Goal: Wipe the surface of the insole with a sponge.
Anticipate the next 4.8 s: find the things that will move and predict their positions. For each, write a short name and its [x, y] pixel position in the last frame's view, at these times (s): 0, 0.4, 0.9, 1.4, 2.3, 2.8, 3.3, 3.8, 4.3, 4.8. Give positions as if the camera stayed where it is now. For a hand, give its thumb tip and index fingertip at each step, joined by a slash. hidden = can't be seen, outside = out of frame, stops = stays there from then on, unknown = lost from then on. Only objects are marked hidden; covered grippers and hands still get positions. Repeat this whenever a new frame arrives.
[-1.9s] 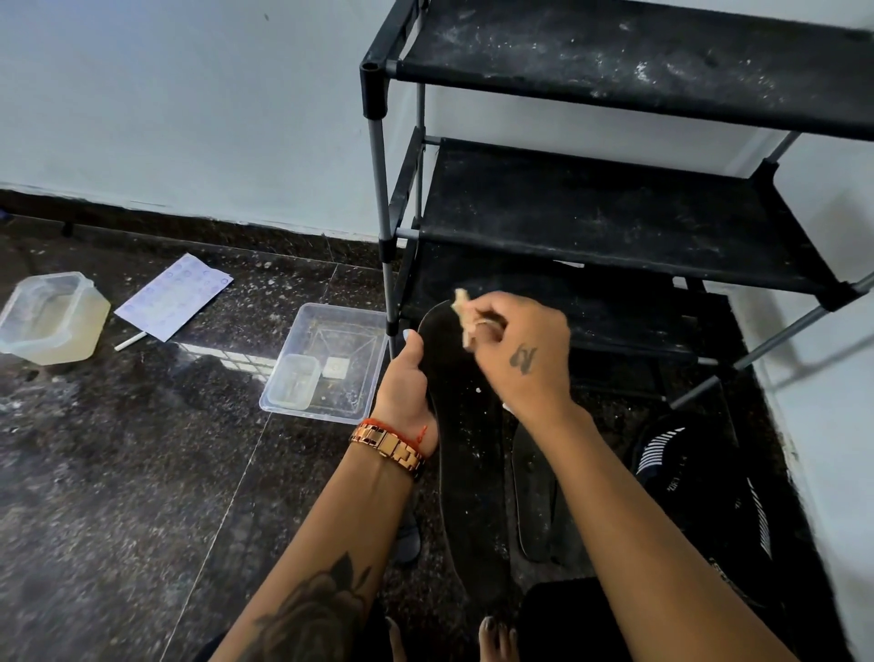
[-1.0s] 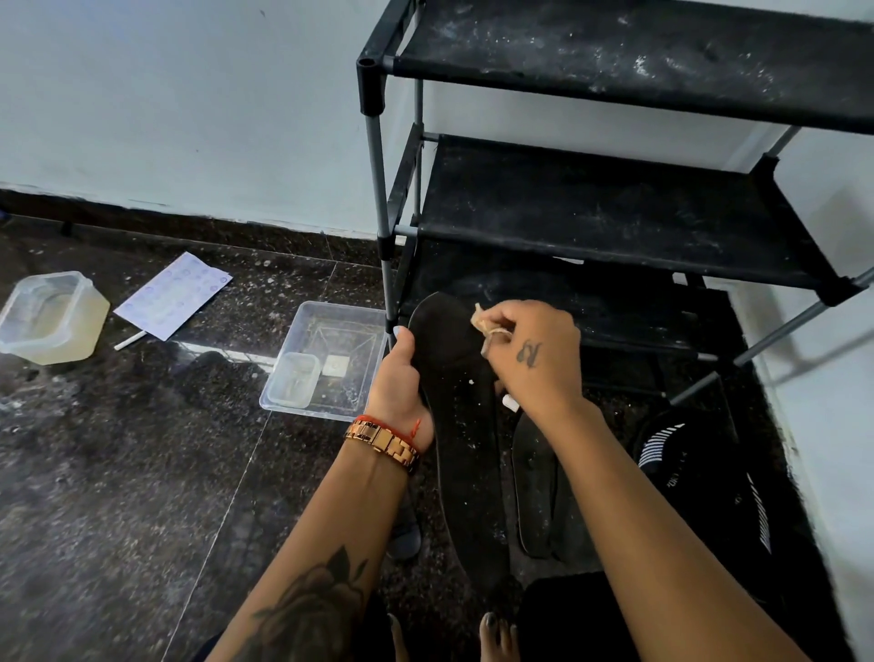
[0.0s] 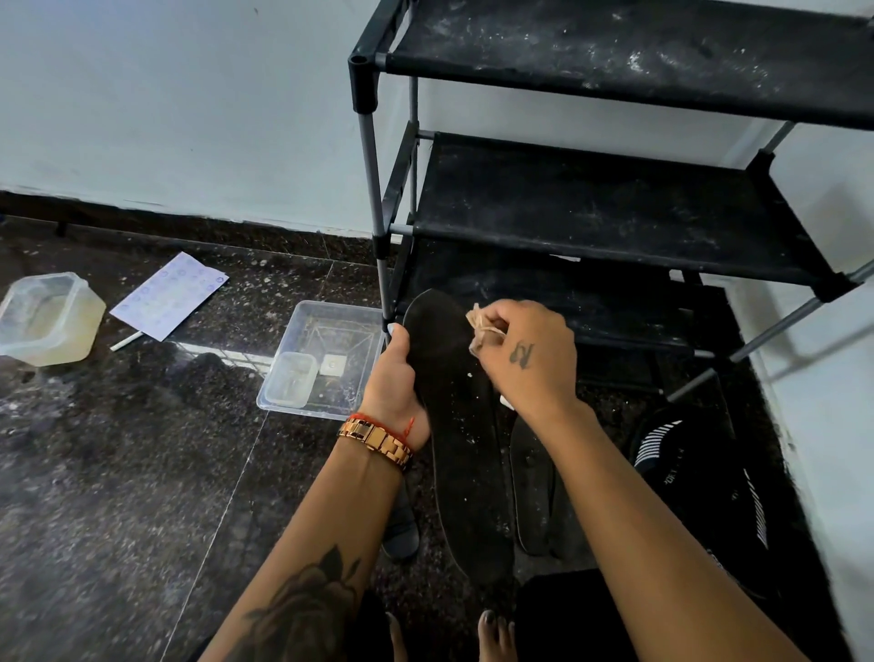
black insole: [462, 434] [465, 435] [468, 436] [467, 433] [450, 401] [448, 399] [444, 397] [449, 399] [450, 393] [449, 391]
small beige sponge: [478, 325] [473, 335] [474, 331] [475, 332] [431, 344] [432, 350] [426, 352] [435, 360] [430, 351] [436, 337]
left hand: [406, 322]/[467, 329] [404, 324]/[468, 330] [410, 326]/[473, 337] [405, 324]/[469, 333] [414, 321]/[475, 337] [413, 324]/[474, 340] [405, 322]/[472, 342] [409, 323]/[475, 344] [408, 323]/[481, 352] [406, 325]/[473, 342]
right hand: [486, 331]/[478, 324] [485, 339]/[474, 330] [483, 333]/[475, 328] [481, 332]/[475, 331] [436, 344]/[424, 336] [435, 353]/[429, 350] [426, 353]/[415, 347] [431, 352]/[426, 343] [450, 349]/[434, 343] [447, 340]/[445, 337]

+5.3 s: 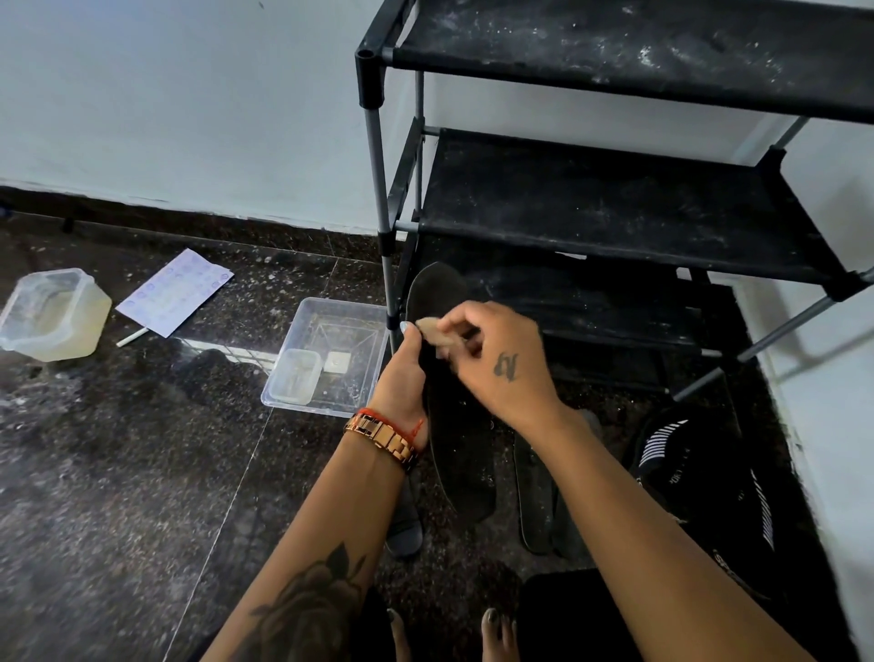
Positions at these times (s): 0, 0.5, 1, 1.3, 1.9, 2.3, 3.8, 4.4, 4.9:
black insole: [453, 396] [451, 393] [451, 391] [450, 386] [452, 368] [444, 383] [442, 351] [438, 347] [440, 339]
small beige sponge: [436, 334] [429, 344] [438, 335] [456, 362] [477, 325] [432, 364] [447, 407] [435, 406] [458, 375]
right hand: [452, 343]/[440, 327] [434, 341]/[432, 338] [442, 348]/[441, 337] [461, 366]/[455, 361] [479, 326]/[477, 312] [433, 370]/[421, 361] [457, 413]/[435, 398] [438, 412]/[424, 399] [463, 375]/[450, 361]

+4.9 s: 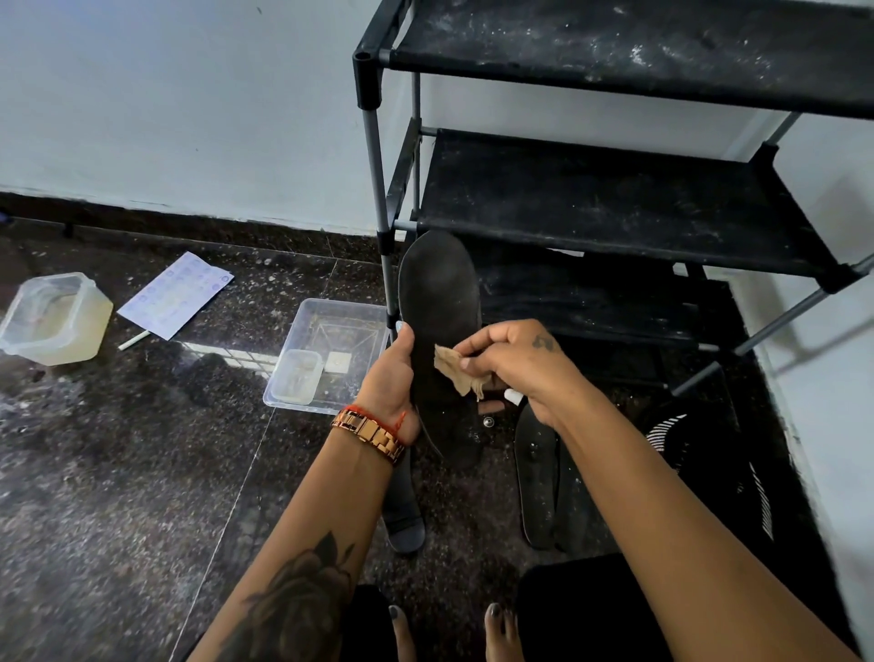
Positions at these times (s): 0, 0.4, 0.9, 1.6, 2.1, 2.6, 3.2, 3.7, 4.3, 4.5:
black insole: [440, 336] [441, 320] [442, 327] [445, 322] [438, 323] [433, 319] stops
small beige sponge: [457, 370] [449, 349] [449, 357] [438, 370] [469, 369] [470, 419] [479, 385] [490, 381] [511, 355] [440, 387]
left hand: [410, 321]/[468, 336] [426, 326]/[491, 348] [424, 329]/[481, 353] [421, 329]/[480, 353] [414, 321]/[482, 333] [407, 317]/[462, 316] [408, 314]/[462, 322] [408, 314]/[446, 318] [415, 315]/[444, 312] [415, 320]/[444, 320]
right hand: [463, 370]/[450, 356] [450, 351]/[444, 338] [462, 355]/[447, 344] [436, 375]/[426, 361] [467, 372]/[460, 358] [487, 415]/[462, 411] [492, 385]/[475, 373] [502, 377]/[484, 367] [511, 347]/[498, 340] [441, 381]/[432, 375]

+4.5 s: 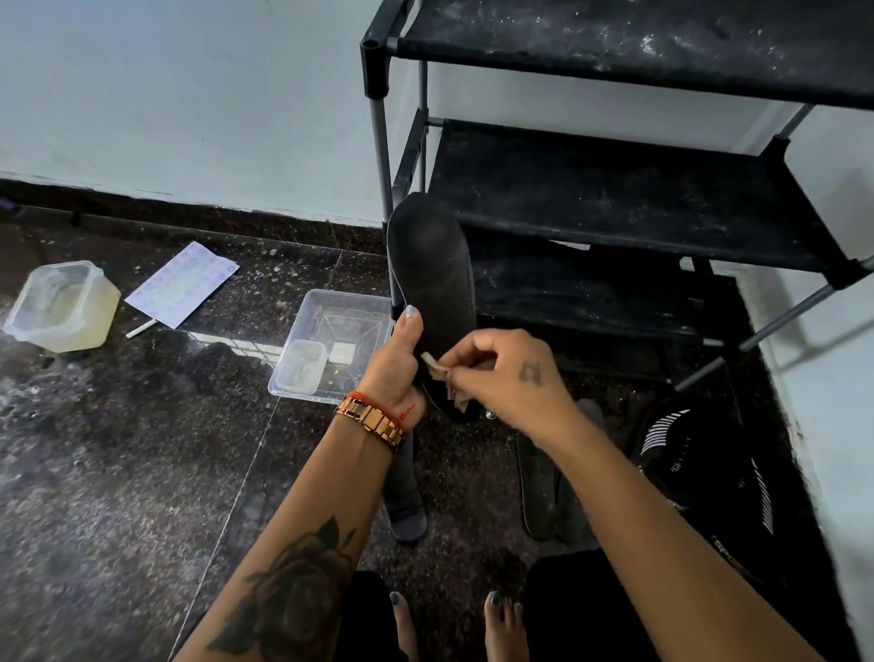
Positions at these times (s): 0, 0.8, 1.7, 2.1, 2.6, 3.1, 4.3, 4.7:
black insole: [438, 306] [437, 315] [439, 313] [438, 351] [439, 366] [446, 370] [459, 374] [459, 379]
small beige sponge: [444, 377] [490, 376] [492, 359] [500, 402] [484, 326] [502, 304] [484, 317] [470, 300]
left hand: [419, 310]/[448, 311] [420, 312]/[447, 305] [421, 313]/[445, 307] [394, 297]/[459, 301] [389, 292]/[457, 302] [401, 292]/[471, 300] [419, 302]/[488, 315] [421, 303]/[489, 313]
right hand: [445, 371]/[436, 365] [486, 349]/[490, 357] [477, 324]/[486, 357] [466, 392]/[479, 396] [481, 345]/[487, 312] [503, 307]/[504, 289] [480, 315]/[473, 305] [473, 310]/[461, 282]

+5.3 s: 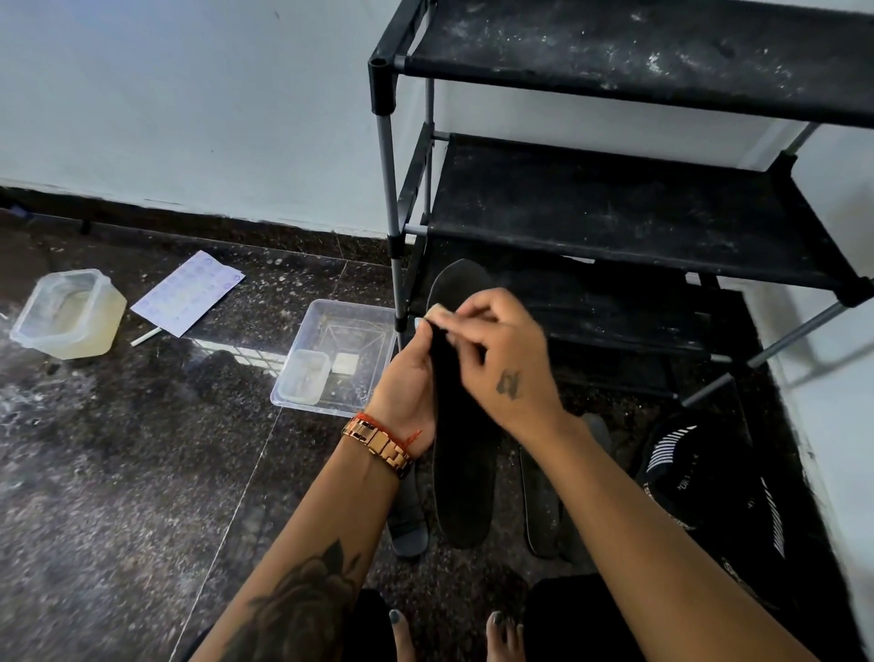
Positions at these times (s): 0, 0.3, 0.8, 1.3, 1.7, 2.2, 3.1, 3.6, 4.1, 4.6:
black insole: [460, 405] [466, 405] [464, 406] [468, 406] [456, 393] [461, 421] [448, 456] [450, 456] [459, 451] [459, 451]
small beige sponge: [437, 314] [499, 287] [506, 290] [524, 277] [514, 357] hidden hidden hidden hidden hidden
black insole: [541, 498] [541, 498] [541, 498] [541, 498] [541, 498] [541, 498] [541, 498] [541, 498] [541, 498] [549, 445]
left hand: [427, 321]/[487, 324] [431, 321]/[498, 334] [432, 321]/[497, 347] [442, 326]/[497, 353] [410, 328]/[450, 331] [443, 390]/[452, 386] [436, 468]/[432, 460] [437, 468]/[433, 458] [508, 437]/[507, 427] [527, 487]/[525, 486]
right hand: [455, 323]/[440, 305] [504, 301]/[495, 281] [515, 296]/[505, 278] [535, 286]/[523, 261] [508, 333]/[496, 354] [478, 405]/[483, 405] [463, 455]/[466, 453] [479, 449]/[474, 453] [544, 428]/[540, 428] [545, 478]/[553, 487]

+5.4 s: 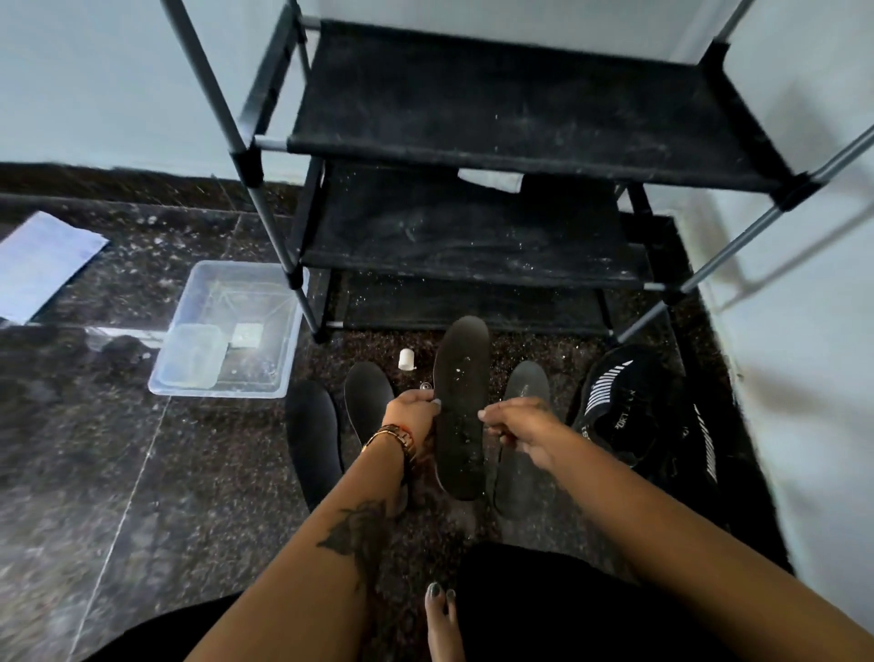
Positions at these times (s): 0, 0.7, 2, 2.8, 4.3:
small beige sponge: hidden hidden [556, 203] [467, 269] [527, 199]
black insole: [462, 407] [465, 398] [478, 372] [469, 369] [467, 369]
left hand: [438, 406]/[443, 399] [424, 299]/[527, 343] [442, 267]/[532, 308] [436, 265]/[501, 287] [440, 266]/[504, 289]
right hand: [477, 418]/[480, 416] [507, 415]/[507, 406] [558, 212]/[562, 183] [464, 273]/[456, 267] [531, 200]/[522, 179]

